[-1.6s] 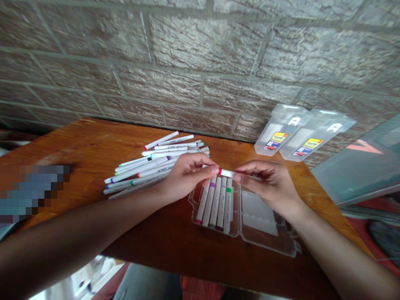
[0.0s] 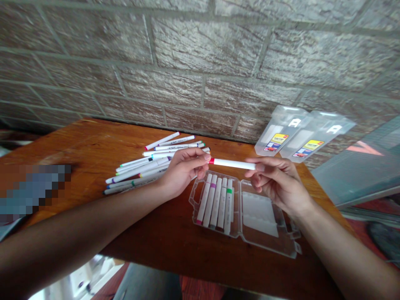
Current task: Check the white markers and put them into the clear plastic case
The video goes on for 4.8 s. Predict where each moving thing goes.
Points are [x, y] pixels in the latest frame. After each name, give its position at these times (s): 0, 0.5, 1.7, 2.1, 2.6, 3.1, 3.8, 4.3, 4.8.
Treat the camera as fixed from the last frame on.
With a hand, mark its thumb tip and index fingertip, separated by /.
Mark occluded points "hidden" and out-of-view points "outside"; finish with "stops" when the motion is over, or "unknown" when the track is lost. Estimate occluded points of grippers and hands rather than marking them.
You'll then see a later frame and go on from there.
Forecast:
white marker with red band: [224, 163] [226, 163] [235, 161] [235, 161] [232, 162] [232, 165] [236, 179] stops
left hand: [214, 158]/[209, 163] [215, 158]/[210, 164] [212, 160]/[223, 154] [214, 160]/[222, 155] [217, 162]/[220, 158] [220, 166]/[221, 163] [225, 183]/[227, 180] [226, 185]/[226, 182] [228, 187]/[226, 185]
right hand: [256, 167]/[249, 160] [248, 171]/[245, 162] [251, 158]/[249, 161] [252, 160]/[249, 161] [251, 160]/[249, 160] [243, 167]/[242, 165] [229, 183]/[232, 181] [229, 184]/[231, 183] [229, 186]/[231, 185]

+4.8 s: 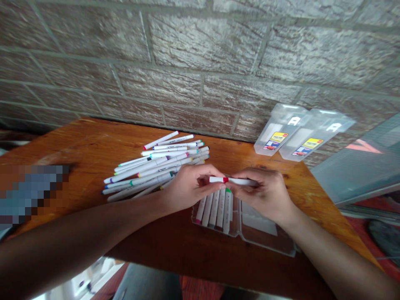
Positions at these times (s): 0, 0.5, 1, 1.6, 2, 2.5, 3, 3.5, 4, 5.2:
white marker with red band: [235, 181] [233, 176] [227, 165] [222, 162] [222, 161] [223, 161] [231, 160] [235, 160] [236, 159] [234, 162]
left hand: [227, 186]/[225, 184] [224, 178]/[221, 177] [217, 161]/[215, 162] [210, 156]/[211, 158] [210, 156]/[211, 158] [210, 155]/[213, 158] [211, 156]/[218, 155] [212, 160]/[222, 154] [217, 163]/[224, 154] [219, 164]/[222, 159]
right hand: [228, 185]/[230, 185] [230, 180]/[230, 176] [236, 170]/[236, 167] [248, 169]/[240, 161] [249, 167]/[241, 159] [249, 165]/[242, 158] [252, 157]/[248, 155] stops

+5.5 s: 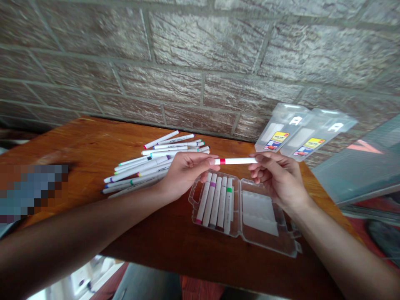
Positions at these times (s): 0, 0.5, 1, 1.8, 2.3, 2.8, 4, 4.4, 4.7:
white marker with red band: [233, 161] [231, 163] [231, 167] [235, 181] [235, 182] [233, 181] [225, 166] stops
left hand: [218, 161]/[220, 160] [221, 164]/[220, 162] [221, 168]/[218, 166] [223, 184]/[223, 184] [223, 184]/[223, 184] [225, 182]/[223, 182] [215, 161]/[212, 166] [212, 158]/[209, 165] [212, 159]/[209, 164]
right hand: [255, 156]/[251, 156] [254, 158]/[250, 157] [240, 169]/[241, 166] [227, 184]/[234, 187] [228, 186]/[232, 186] [228, 185]/[230, 185] [241, 169]/[240, 167] [247, 169]/[243, 164] [249, 168]/[244, 162]

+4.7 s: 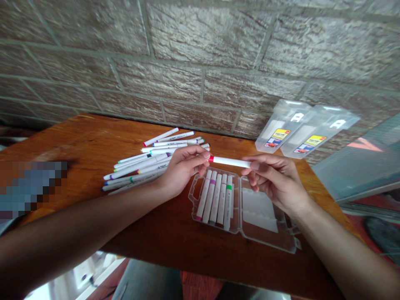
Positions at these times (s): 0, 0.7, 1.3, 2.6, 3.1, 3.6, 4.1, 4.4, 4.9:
white marker with red band: [224, 161] [225, 161] [226, 157] [236, 158] [234, 157] [232, 158] [233, 169] [235, 176] [236, 180]
left hand: [212, 156]/[209, 162] [213, 155]/[209, 162] [212, 152]/[212, 157] [215, 159]/[224, 153] [216, 158]/[222, 153] [218, 159]/[220, 156] [222, 168]/[221, 166] [223, 178]/[222, 178] [223, 182]/[221, 181]
right hand: [250, 165]/[245, 159] [256, 164]/[247, 157] [252, 157]/[246, 152] [250, 154]/[249, 157] [251, 154]/[249, 158] [250, 155]/[249, 158] [235, 172]/[236, 169] [230, 180]/[232, 179] [229, 183]/[232, 185]

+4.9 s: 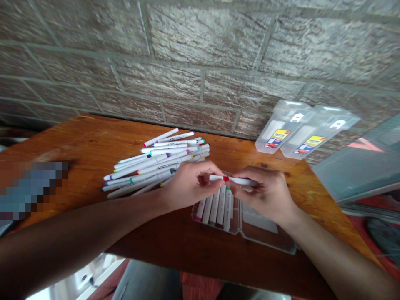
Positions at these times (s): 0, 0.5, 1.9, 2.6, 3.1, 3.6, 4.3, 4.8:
white marker with red band: [236, 180] [236, 180] [234, 176] [229, 170] [226, 163] [223, 158] stops
left hand: [223, 182]/[221, 182] [224, 183]/[222, 182] [223, 175]/[223, 175] [218, 162]/[218, 166] [215, 156]/[215, 160] [211, 151]/[211, 156] stops
right hand: [229, 184]/[232, 185] [228, 185]/[230, 186] [230, 181]/[228, 180] [233, 176]/[231, 173] [236, 170]/[235, 167] [246, 163]/[244, 160] [251, 162]/[246, 156] [253, 161]/[246, 155]

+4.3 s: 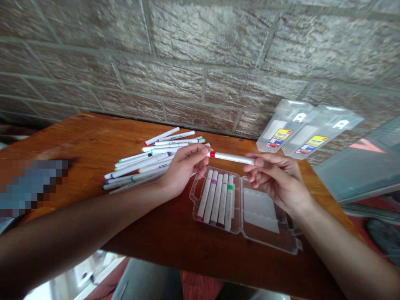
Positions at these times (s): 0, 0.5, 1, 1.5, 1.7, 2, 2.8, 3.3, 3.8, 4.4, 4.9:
white marker with red band: [225, 157] [225, 157] [229, 157] [238, 156] [239, 156] [239, 156] [237, 156] [238, 158] [234, 160] [237, 176] [236, 179]
left hand: [212, 150]/[212, 155] [212, 150]/[211, 156] [216, 151]/[217, 155] [215, 156]/[224, 151] [215, 157]/[225, 151] [219, 161]/[227, 149] [217, 153]/[223, 153] [223, 161]/[226, 157] [222, 162]/[221, 159] [226, 177]/[224, 176] [226, 181]/[226, 180]
right hand: [253, 161]/[248, 155] [255, 161]/[248, 155] [252, 157]/[248, 157] [255, 152]/[254, 154] [254, 152]/[254, 155] [256, 154]/[255, 157] [258, 152]/[257, 156] [258, 152]/[257, 156] [249, 158]/[249, 160] [232, 180]/[234, 179] [231, 181]/[231, 185]

